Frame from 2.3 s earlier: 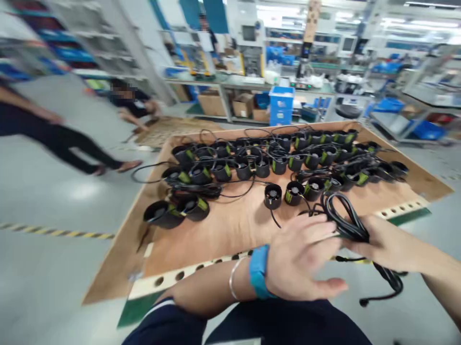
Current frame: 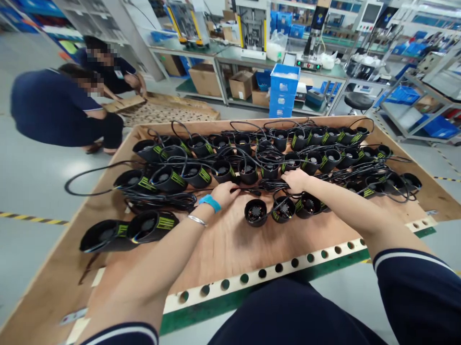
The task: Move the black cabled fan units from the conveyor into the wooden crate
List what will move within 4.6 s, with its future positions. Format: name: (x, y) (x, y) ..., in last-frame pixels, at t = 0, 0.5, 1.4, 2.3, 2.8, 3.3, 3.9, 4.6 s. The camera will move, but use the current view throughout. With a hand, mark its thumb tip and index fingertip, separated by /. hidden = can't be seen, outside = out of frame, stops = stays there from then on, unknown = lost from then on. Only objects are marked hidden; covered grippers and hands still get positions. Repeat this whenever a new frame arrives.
left hand: (239, 190)/(240, 189) (243, 208)/(240, 197) (262, 206)/(259, 196) (259, 213)/(256, 198) (254, 202)/(255, 197) outside outside unknown
right hand: (288, 189)/(284, 179) (290, 183)/(289, 180) (277, 199)/(276, 197) (277, 206)/(273, 202) (284, 193)/(280, 189) (283, 307)/(273, 297) outside unknown

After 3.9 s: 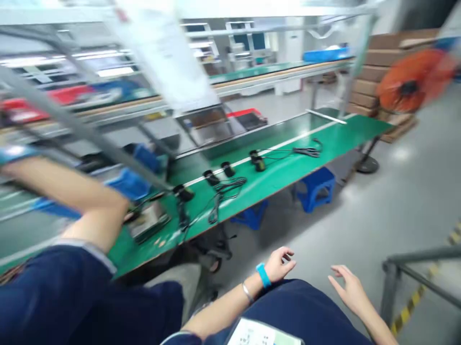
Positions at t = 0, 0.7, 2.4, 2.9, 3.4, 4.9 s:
pair of black cabled fan units: (257, 161) (257, 161) (249, 164) (257, 161) (327, 170) outside
left hand: (294, 263)/(293, 256) (252, 195)/(246, 190) (255, 165)/(250, 164) (262, 150)/(260, 156) (319, 177)/(323, 174) outside
right hand: (330, 276)/(329, 271) (283, 193)/(281, 188) (296, 158)/(296, 157) unknown

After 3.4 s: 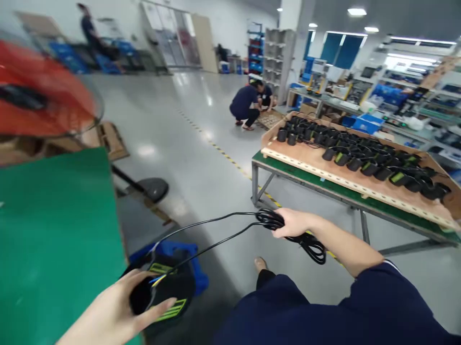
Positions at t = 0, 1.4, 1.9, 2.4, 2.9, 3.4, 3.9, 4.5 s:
pair of black cabled fan units: (162, 289) (310, 148) (309, 147) (309, 146) (314, 129) (331, 135) (322, 132) (303, 158)
left hand: (170, 302)/(163, 287) (296, 153)/(305, 155) (293, 148)/(302, 152) (298, 150)/(306, 150) (317, 145)/(330, 132) (331, 147)/(346, 141) (329, 120)/(330, 119) (304, 149)/(305, 147)
right hand: (276, 238)/(275, 232) (318, 177)/(319, 181) (316, 171)/(316, 175) (316, 171)/(316, 173) (315, 147)/(313, 145) (332, 160)/(330, 158) (351, 143)/(349, 140) (343, 157)/(341, 161)

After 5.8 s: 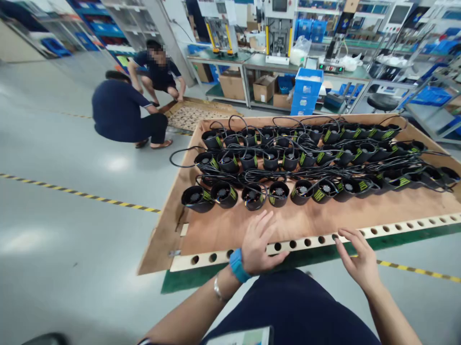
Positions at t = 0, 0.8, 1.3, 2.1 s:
left hand: (283, 245)/(276, 215) (335, 211)/(315, 188) (359, 218)/(341, 192) (406, 205)/(387, 180)
right hand: (339, 241)/(338, 234) (458, 303)/(450, 291) outside outside

